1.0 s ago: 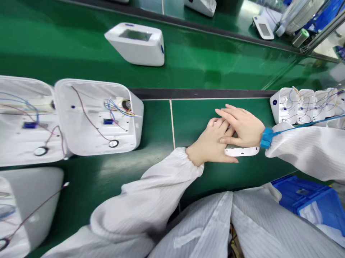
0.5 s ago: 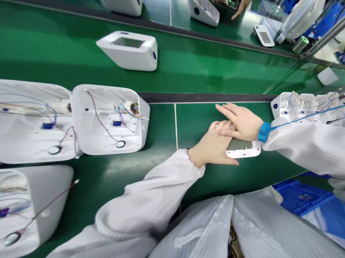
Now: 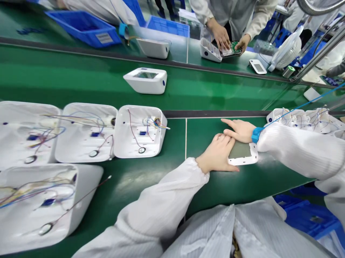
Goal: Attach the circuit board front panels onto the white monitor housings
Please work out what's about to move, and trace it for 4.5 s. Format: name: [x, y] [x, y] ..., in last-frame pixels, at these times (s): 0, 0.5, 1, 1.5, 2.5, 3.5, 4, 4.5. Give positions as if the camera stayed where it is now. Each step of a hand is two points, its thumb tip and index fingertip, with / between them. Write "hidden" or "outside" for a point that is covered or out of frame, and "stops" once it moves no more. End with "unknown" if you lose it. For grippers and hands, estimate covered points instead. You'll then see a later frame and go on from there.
assembled white monitor: [240, 150] [238, 149] [236, 147] [242, 144] [235, 154] [217, 150] [232, 141] [190, 65]
left hand: [239, 173]/[237, 140] [241, 171]/[239, 138] [242, 172]/[239, 135] [241, 172]/[240, 132] [209, 132]/[223, 136] [207, 129]/[219, 133] [223, 135]/[218, 125] [228, 144]/[229, 135]
right hand: [223, 131]/[222, 119] [223, 129]/[223, 121] [221, 119]/[220, 99] [247, 118]/[245, 114] [235, 184]/[247, 150] [227, 189]/[238, 146] [252, 144]/[247, 131] [230, 95]/[228, 96]

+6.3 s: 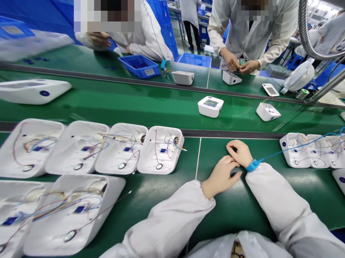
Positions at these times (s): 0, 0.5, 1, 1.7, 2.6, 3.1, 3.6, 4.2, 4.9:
white housing with wires: [268, 111] [268, 111] [268, 111] [268, 111] [268, 111] [268, 111] [268, 111] [241, 110] [331, 204]
left hand: [240, 173]/[242, 169] [240, 173]/[242, 169] [240, 173]/[242, 169] [240, 173]/[242, 169] [236, 174]/[240, 170] [234, 173]/[238, 170] [235, 174]/[238, 172] [237, 171]/[238, 170] [237, 172]/[235, 167]
right hand: [228, 147]/[226, 149] [228, 147]/[226, 149] [228, 147]/[226, 149] [228, 147]/[226, 149] [227, 147]/[225, 149] [227, 145]/[224, 146] [228, 123]/[229, 111] [227, 124]/[226, 123] [308, 218]/[306, 214]

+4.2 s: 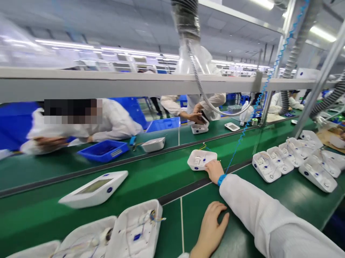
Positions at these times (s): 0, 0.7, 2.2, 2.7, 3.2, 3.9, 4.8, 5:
white housing with wires: [202, 159] [298, 198] [303, 184] stops
right hand: [206, 169]/[205, 168] [306, 225]/[302, 221] [216, 198]/[217, 199] stops

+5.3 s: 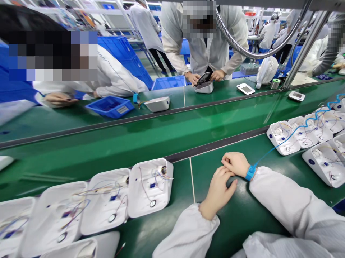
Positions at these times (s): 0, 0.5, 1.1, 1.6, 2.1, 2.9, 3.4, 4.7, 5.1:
white housing with wires: [283, 138] [283, 138] [283, 138] [283, 138] [283, 138] [283, 138] [283, 138] [242, 182] [242, 181]
circuit board front panel: [296, 96] [296, 96] [296, 96] [296, 96] [296, 96] [296, 96] [296, 96] [296, 96] [257, 102]
right hand: [223, 161]/[224, 163] [223, 161]/[224, 163] [223, 161]/[224, 163] [223, 161]/[224, 164] [223, 161]/[224, 163] [232, 155]/[231, 155] [256, 160]/[257, 146] [244, 126]/[245, 122] [241, 112]/[249, 97]

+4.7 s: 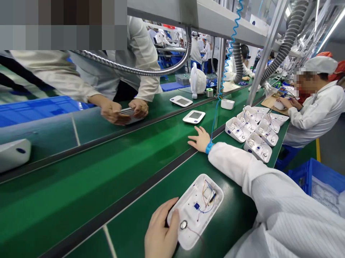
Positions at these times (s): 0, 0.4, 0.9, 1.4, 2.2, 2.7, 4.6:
white housing with wires: [196, 210] [195, 211] [196, 211] [199, 207] [203, 202] stops
circuit board front panel: [194, 117] [185, 118] [183, 119] [184, 148] hidden hidden hidden
left hand: [174, 210]/[176, 203] [176, 208]/[178, 206] [175, 208]/[178, 207] [176, 207]/[179, 201] outside/[146, 205] [157, 255]/[167, 208] unknown
right hand: [188, 142]/[189, 138] [182, 127]/[186, 110] [181, 130]/[189, 126] [210, 139]/[207, 146] outside/[193, 249] [186, 228]/[183, 234] [171, 241]/[150, 228]

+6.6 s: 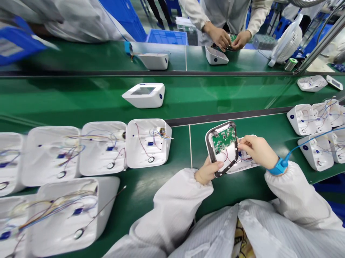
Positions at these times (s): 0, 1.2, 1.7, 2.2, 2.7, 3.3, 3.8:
circuit board front panel: hidden [224, 147] [228, 149] [228, 150] [238, 143] [229, 142] [226, 142]
right hand: [239, 145]/[241, 149] [235, 145]/[237, 143] [236, 145]/[234, 135] [235, 148]/[243, 124] [233, 160]/[231, 165] [238, 140]/[237, 140] [233, 140]/[234, 143]

